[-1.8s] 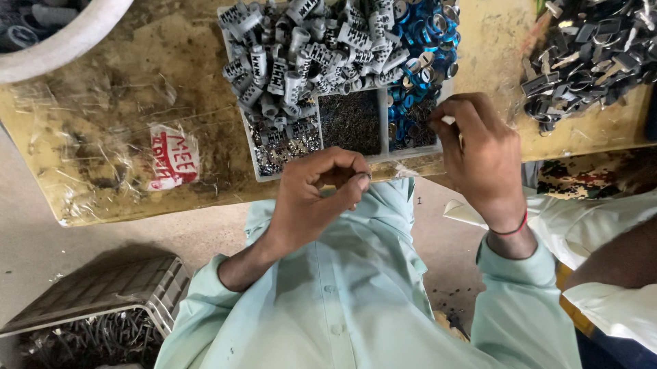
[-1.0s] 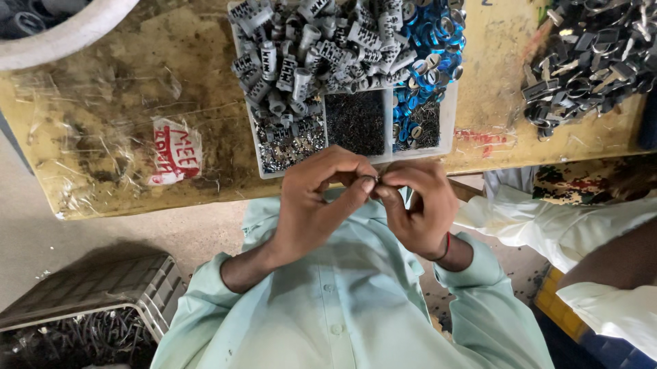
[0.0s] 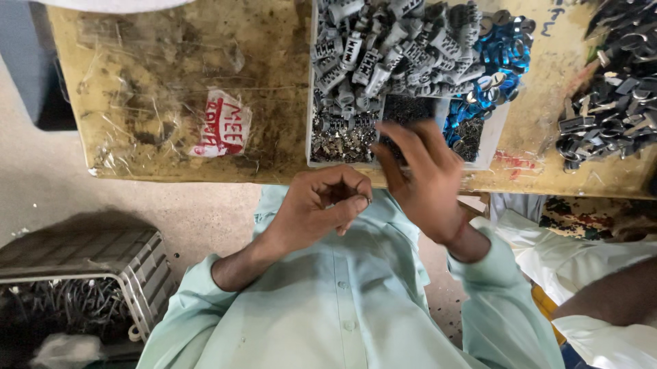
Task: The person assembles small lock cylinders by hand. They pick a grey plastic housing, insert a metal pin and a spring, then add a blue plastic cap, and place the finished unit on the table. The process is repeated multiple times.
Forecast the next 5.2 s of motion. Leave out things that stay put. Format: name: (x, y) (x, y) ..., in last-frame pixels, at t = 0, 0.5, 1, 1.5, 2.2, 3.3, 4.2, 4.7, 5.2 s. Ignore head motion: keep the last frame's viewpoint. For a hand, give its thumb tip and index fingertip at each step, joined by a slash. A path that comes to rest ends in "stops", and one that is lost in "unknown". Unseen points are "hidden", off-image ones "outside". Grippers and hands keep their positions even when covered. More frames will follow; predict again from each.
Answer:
grey lock cylinder housing: hidden (392, 185) (395, 192) (401, 189) hidden (412, 194) (412, 196) (416, 190) (412, 198)
black-headed keys on a ring: hidden hidden hidden hidden hidden hidden (597, 133) (458, 190) (449, 190)
small metal shutter piece: (368, 200) (383, 188) hidden hidden hidden hidden hidden hidden hidden
left hand: (363, 201)/(367, 199) (379, 192)/(376, 190) (384, 197)/(378, 197) (388, 188)/(383, 187) (389, 204)/(392, 185) (396, 202)/(403, 200) (398, 204)/(421, 186) (401, 197)/(425, 176) (406, 204)/(422, 178)
right hand: (377, 148)/(384, 132) (392, 188)/(393, 170) (401, 189)/(398, 179) (408, 192)/(405, 177) (388, 202)/(402, 186) (420, 193)/(425, 184) (581, 113)/(585, 112) (446, 182)/(454, 165) (426, 203)/(427, 190)

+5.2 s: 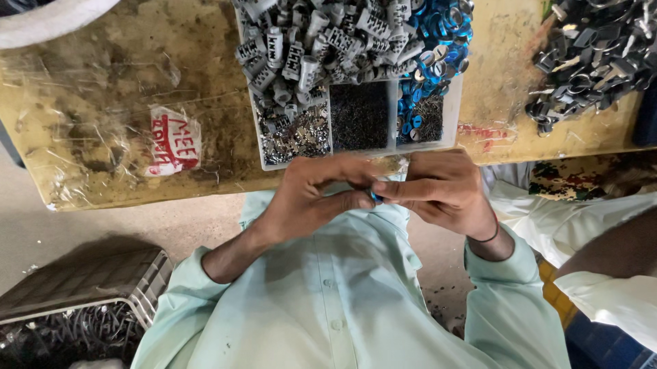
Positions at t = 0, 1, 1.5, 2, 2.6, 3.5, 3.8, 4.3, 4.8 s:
grey lock cylinder housing: (373, 196) hidden hidden (500, 58) stops
black-headed keys on a ring: (413, 182) (394, 185) (440, 135) (484, 88) stops
blue cap: (376, 197) hidden hidden (495, 68) stops
left hand: (369, 203)/(380, 174) (363, 201)/(374, 183) (330, 159)/(320, 144) (292, 158)/(292, 155) (312, 167)/(315, 157) (361, 158)/(362, 143) (359, 158)/(362, 144) (356, 159)/(361, 147) (365, 161)/(370, 155)
right hand: (391, 198)/(385, 186) (390, 191)/(384, 147) (515, 115)/(560, 77) (365, 132)/(363, 124) (376, 130)/(381, 121) (377, 149)/(389, 136) (382, 145)/(382, 133) (445, 121)/(449, 118) (377, 170)/(386, 159)

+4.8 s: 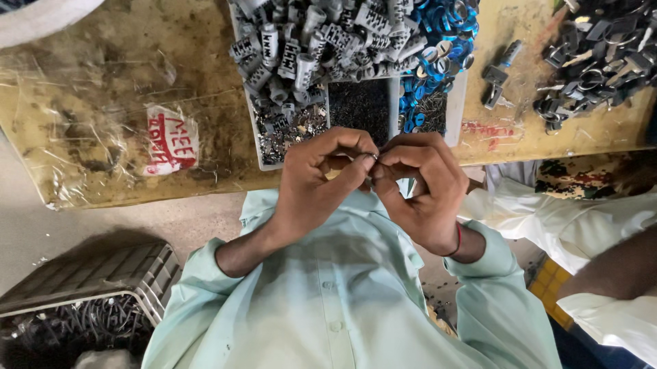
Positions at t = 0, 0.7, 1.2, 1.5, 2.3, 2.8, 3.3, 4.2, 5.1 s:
grey lock cylinder housing: hidden hidden hidden hidden (301, 144) (366, 176) (364, 175) (380, 177) (369, 191)
blue cap: hidden hidden hidden hidden hidden hidden hidden (415, 173) (372, 190)
small metal shutter piece: (375, 159) (379, 160) hidden hidden hidden (354, 178) hidden hidden hidden
left hand: (367, 159)/(372, 152) (367, 166)/(371, 154) (363, 180)/(367, 169) (364, 190)/(366, 178) (347, 238)/(344, 230) (347, 184)/(347, 180) (355, 176)/(352, 175) (374, 191)/(371, 189) (378, 200)/(360, 163)
right hand: (379, 168)/(389, 158) (390, 167)/(391, 155) (372, 180)/(380, 165) (376, 188)/(379, 177) (307, 151)/(298, 132) (375, 167)/(360, 155) (376, 174)/(367, 164) (424, 174)/(416, 156) (376, 194)/(377, 162)

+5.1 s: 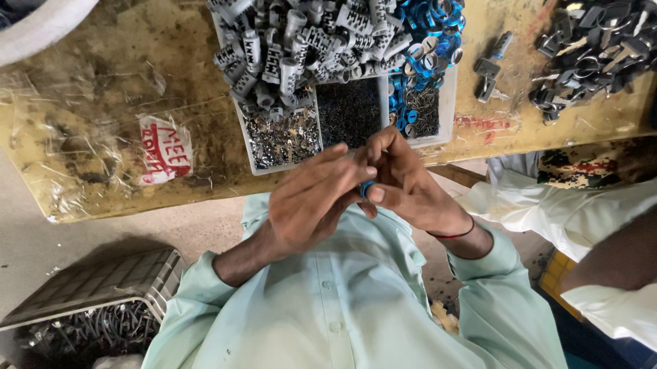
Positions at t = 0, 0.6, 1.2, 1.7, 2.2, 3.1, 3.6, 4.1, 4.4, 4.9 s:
grey lock cylinder housing: (504, 44) (457, 85) (408, 126) (334, 137) hidden hidden hidden hidden hidden hidden
black-headed keys on a ring: (486, 77) (482, 99) (394, 162) (365, 166) hidden hidden hidden hidden hidden hidden
blue cap: (497, 55) (450, 97) (401, 139) (344, 146) hidden hidden hidden hidden hidden hidden
left hand: (374, 199)/(353, 163) (361, 180)/(367, 163) (364, 188)/(367, 162) (360, 195)/(364, 171) (302, 171)/(299, 166) (322, 159)/(322, 146) (316, 150)/(314, 130) (321, 154)/(322, 143) (344, 176)/(353, 160) (350, 182)/(359, 166)
right hand: (372, 192)/(373, 161) (466, 110)/(494, 91) (378, 185)/(408, 166) (363, 203)/(377, 177) (394, 158)/(405, 104) (374, 131)/(368, 123) (374, 144)/(376, 135) (365, 160)/(368, 149) (371, 179)/(371, 166) (371, 183)/(375, 171)

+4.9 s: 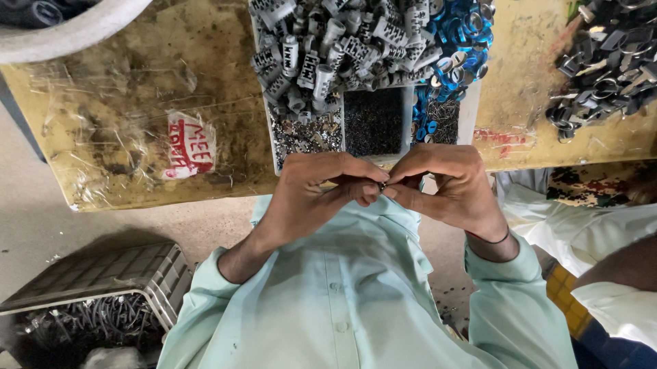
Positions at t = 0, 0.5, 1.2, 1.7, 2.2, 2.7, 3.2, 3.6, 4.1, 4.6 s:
small metal shutter piece: (382, 186) (382, 188) (378, 177) (381, 179) (384, 182) (398, 171) (392, 175) (383, 190) (372, 208) (365, 213)
left hand: (370, 188)/(381, 173) (373, 193)/(384, 177) (369, 188)/(368, 172) (366, 182)/(371, 171) (378, 188)/(381, 180) (389, 172)/(395, 163) (381, 176)/(388, 169) (374, 184)/(378, 178) (364, 210)/(369, 201) (361, 214)/(361, 208)
right hand: (389, 191)/(394, 179) (389, 195)/(391, 184) (391, 183)/(391, 173) (450, 126)/(456, 114) (469, 120)/(475, 120) (407, 176)/(413, 168) (400, 178)/(408, 168) (390, 180)/(395, 175) (385, 161)/(388, 145) (384, 180)/(390, 166)

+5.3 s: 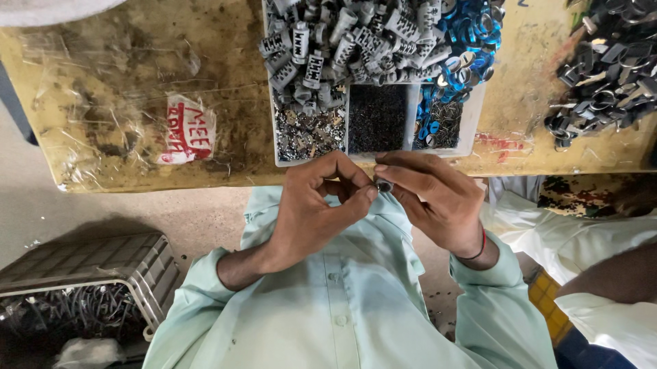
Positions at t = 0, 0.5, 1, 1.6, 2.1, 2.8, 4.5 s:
grey lock cylinder housing: (383, 186) (373, 192) (371, 198) hidden hidden (388, 176) (375, 167)
blue cap: hidden hidden hidden hidden hidden (412, 180) (382, 168)
left hand: (370, 194)/(362, 191) (367, 197)/(355, 198) (363, 200)/(354, 196) (376, 203)/(385, 196) (380, 208)/(389, 206) (376, 195)/(388, 182) (374, 175)/(384, 155)
right hand: (386, 180)/(385, 166) (389, 198)/(381, 187) (383, 202)/(378, 191) (443, 120)/(448, 111) (460, 113)/(465, 110) (419, 177)/(413, 163) outside

